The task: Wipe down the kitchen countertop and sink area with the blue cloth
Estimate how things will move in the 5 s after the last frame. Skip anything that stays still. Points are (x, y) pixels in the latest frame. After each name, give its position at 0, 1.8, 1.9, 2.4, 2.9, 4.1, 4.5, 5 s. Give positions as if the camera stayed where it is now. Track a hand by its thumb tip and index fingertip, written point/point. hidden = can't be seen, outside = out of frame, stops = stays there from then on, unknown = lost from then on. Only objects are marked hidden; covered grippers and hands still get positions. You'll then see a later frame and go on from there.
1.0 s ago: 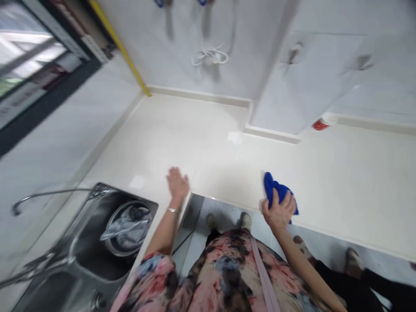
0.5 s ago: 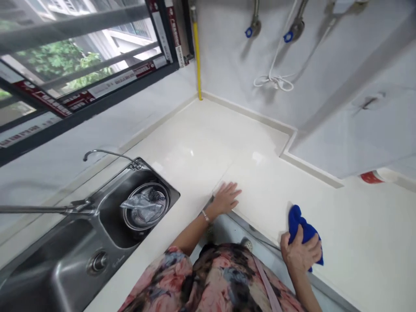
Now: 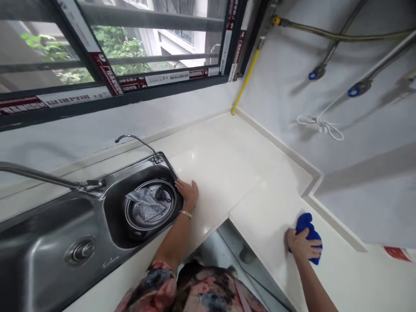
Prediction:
blue cloth: (308, 234) (301, 258) (312, 264) (302, 207) (287, 232) (373, 233) (371, 228) (369, 238)
left hand: (191, 182)/(177, 181) (194, 190)/(175, 172) (194, 189)/(176, 172) (187, 173)/(173, 173) unknown
right hand: (293, 227)/(309, 221) (296, 265)/(299, 254) (309, 274)/(315, 265) (295, 211)/(303, 207) (282, 243)/(288, 232) (380, 231)/(377, 225) (382, 227)/(374, 222) (364, 240)/(368, 238)

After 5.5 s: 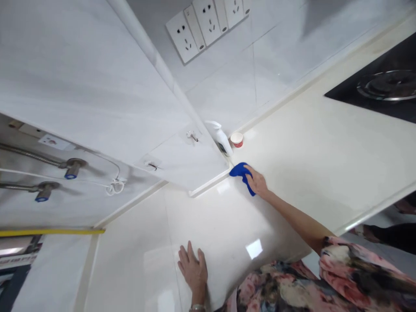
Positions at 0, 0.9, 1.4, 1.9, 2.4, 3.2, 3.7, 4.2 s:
blue cloth: (223, 175) (204, 192) (192, 199) (187, 177) (123, 94) (212, 183) (235, 153) (214, 174)

